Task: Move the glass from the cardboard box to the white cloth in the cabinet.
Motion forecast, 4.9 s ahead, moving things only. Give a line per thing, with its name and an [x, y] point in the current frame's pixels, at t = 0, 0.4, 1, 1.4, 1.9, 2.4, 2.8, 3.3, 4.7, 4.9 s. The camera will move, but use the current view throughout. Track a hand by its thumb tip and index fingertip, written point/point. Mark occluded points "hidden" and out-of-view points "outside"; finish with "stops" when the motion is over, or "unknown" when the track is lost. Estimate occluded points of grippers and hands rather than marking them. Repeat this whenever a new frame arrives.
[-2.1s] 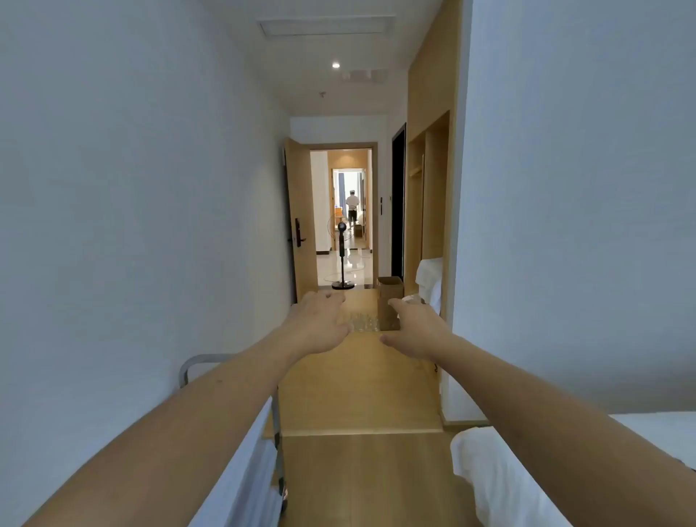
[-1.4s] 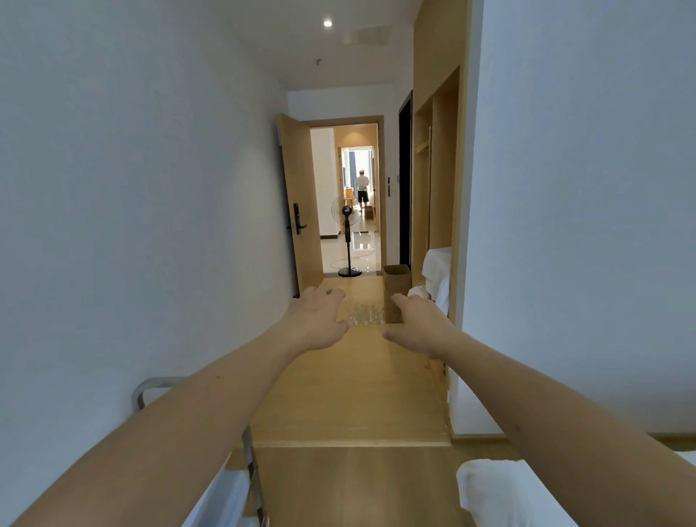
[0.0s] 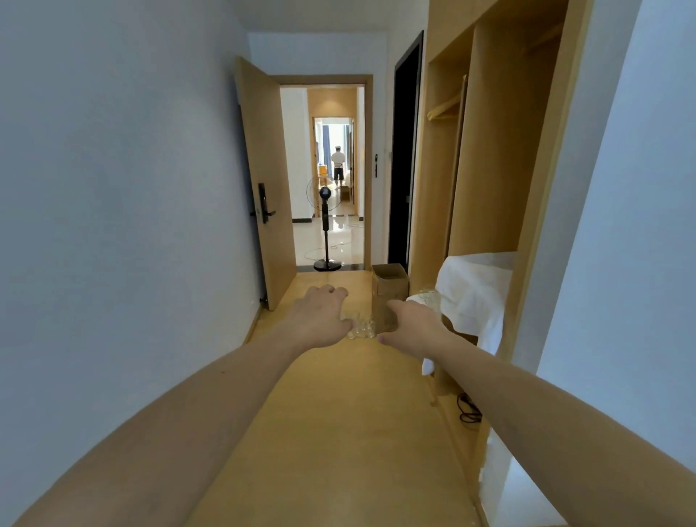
left hand: [355, 319]/[345, 291] [364, 273]/[355, 255] [350, 243]/[346, 231] [343, 228]/[340, 219] [356, 226]/[354, 218] [376, 227]/[376, 222] [389, 233]/[390, 229] [397, 242]/[399, 240] [425, 289]/[432, 288] [428, 294]/[436, 292]
right hand: [376, 336]/[386, 305] [383, 284]/[391, 263] [360, 252]/[367, 243] [350, 239]/[357, 230] [362, 235]/[370, 228] [380, 233]/[386, 230] [394, 237]/[402, 236] [396, 249]/[408, 251] [427, 301]/[436, 309] [431, 306]/[442, 315]

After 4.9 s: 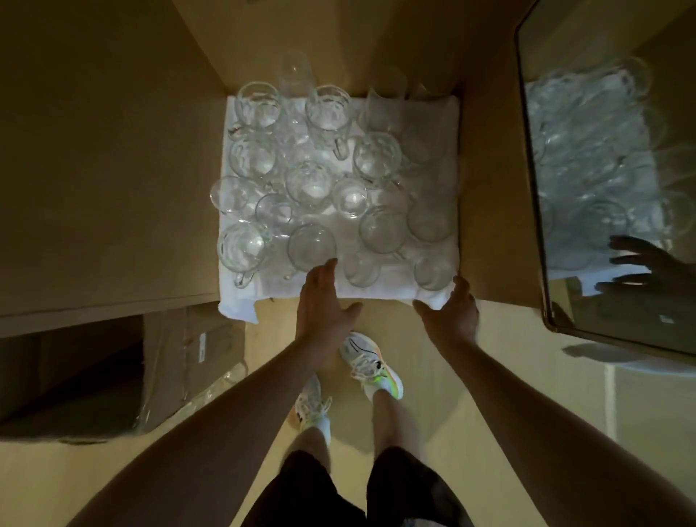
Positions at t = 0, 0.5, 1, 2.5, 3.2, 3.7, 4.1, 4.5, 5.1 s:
clear glass tumbler: [362, 267] [362, 267] [360, 287] hidden hidden hidden hidden outside outside
clear glass tumbler: [433, 271] [433, 271] [440, 291] hidden hidden hidden hidden outside outside
left hand: [360, 302]/[332, 258] [369, 290]/[353, 244] [373, 310]/[354, 266] unknown
right hand: [414, 304]/[453, 283] [411, 292]/[446, 252] [416, 306]/[453, 277] unknown

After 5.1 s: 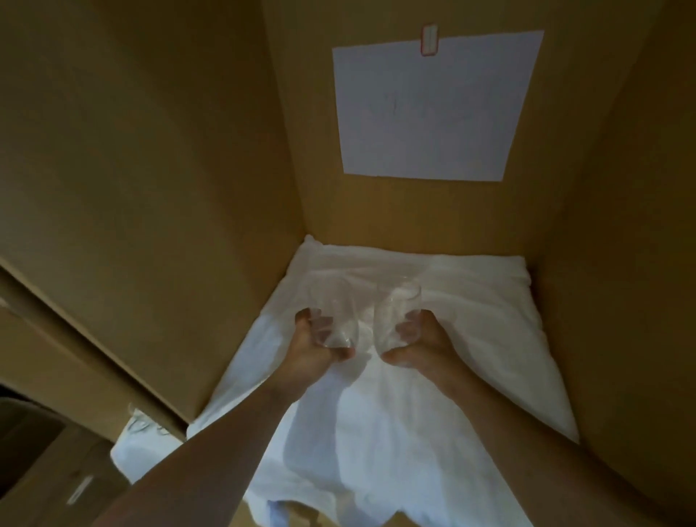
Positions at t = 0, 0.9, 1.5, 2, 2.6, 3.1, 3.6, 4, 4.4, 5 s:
clear glass tumbler: [334, 315] [320, 239] [326, 238] stops
clear glass tumbler: [397, 318] [381, 240] [353, 234] [359, 237] stops
left hand: [360, 354]/[325, 317] [307, 236]/[325, 214] [317, 231]/[330, 204] [322, 232]/[322, 192] [312, 307]/[298, 264] [245, 398]/[234, 342] outside/[10, 503] outside outside [64, 445]/[63, 424]
right hand: [379, 360]/[402, 321] [365, 262]/[378, 216] [345, 254]/[344, 209] [344, 245]/[351, 196] [327, 309]/[340, 259] [263, 399]/[283, 331] outside/[90, 489] outside outside/[45, 465] [81, 463]/[123, 433]

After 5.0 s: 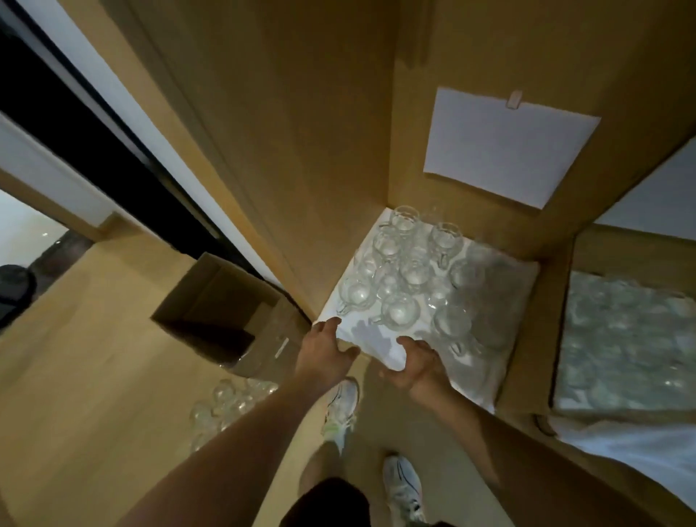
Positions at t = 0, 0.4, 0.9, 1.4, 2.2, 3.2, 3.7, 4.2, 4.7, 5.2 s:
dimpled glass mug with handle: [357, 291] [357, 291] [357, 291] [357, 293] [373, 359] outside outside outside outside outside
dimpled glass mug with handle: [399, 311] [399, 311] [399, 311] [408, 315] [444, 423] outside outside outside outside outside
left hand: [357, 346]/[337, 317] [344, 319]/[331, 302] [357, 310]/[343, 304] [349, 313]/[350, 317] [366, 376]/[361, 391] outside outside outside outside outside
right hand: [378, 370]/[397, 340] [359, 339]/[378, 333] [365, 317]/[369, 314] [386, 326]/[384, 335] [431, 432]/[427, 454] outside outside outside outside outside

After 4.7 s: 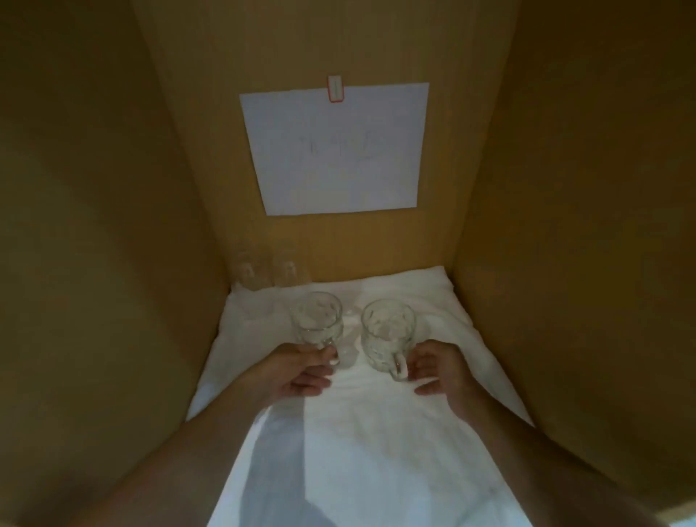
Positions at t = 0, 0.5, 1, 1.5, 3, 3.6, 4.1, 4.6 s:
dimpled glass mug with handle: [318, 323] [322, 322] [344, 307] [338, 290] stops
dimpled glass mug with handle: [388, 334] [385, 330] [409, 307] [395, 293] [380, 286] stops
left hand: [336, 351]/[334, 361] [340, 346]/[313, 316] [355, 321]/[327, 286] [351, 292]/[340, 255] [351, 327]/[344, 291] [337, 442]/[314, 390] outside outside
right hand: [416, 351]/[407, 361] [378, 366]/[384, 334] [402, 328]/[412, 300] [391, 310]/[389, 261] [369, 342]/[377, 297] [367, 442]/[373, 381] outside/[263, 522] outside

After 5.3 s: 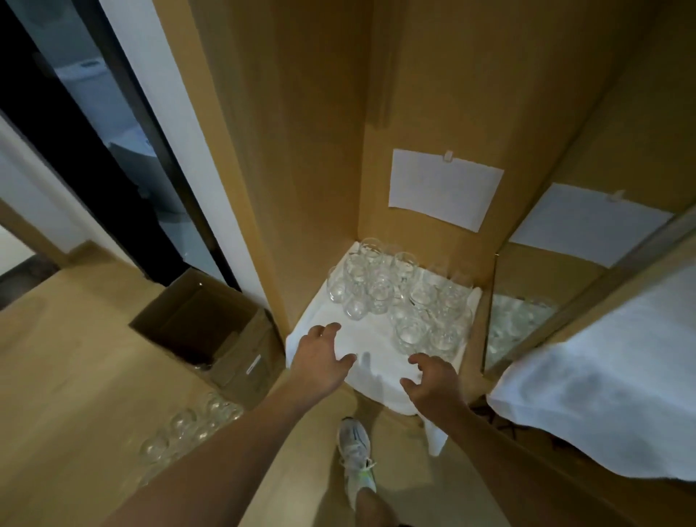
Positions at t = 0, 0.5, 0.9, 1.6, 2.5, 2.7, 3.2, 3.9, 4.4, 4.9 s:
clear glass tumbler: [356, 304] [356, 304] [356, 304] [351, 309] [343, 261] [341, 250] [439, 305] outside outside outside
dimpled glass mug with handle: [410, 331] [410, 331] [410, 331] [410, 331] [393, 281] [399, 275] [526, 356] outside outside outside
left hand: [354, 352]/[337, 323] [349, 296]/[336, 279] [361, 307]/[340, 294] [366, 311]/[352, 292] [352, 260]/[339, 240] [345, 251]/[334, 217] [482, 300]/[464, 255] outside outside outside
right hand: [399, 379]/[407, 362] [381, 320]/[392, 316] [400, 354]/[418, 356] [396, 351]/[401, 354] [394, 286]/[384, 303] [405, 284]/[390, 306] [557, 387]/[534, 437] outside outside outside

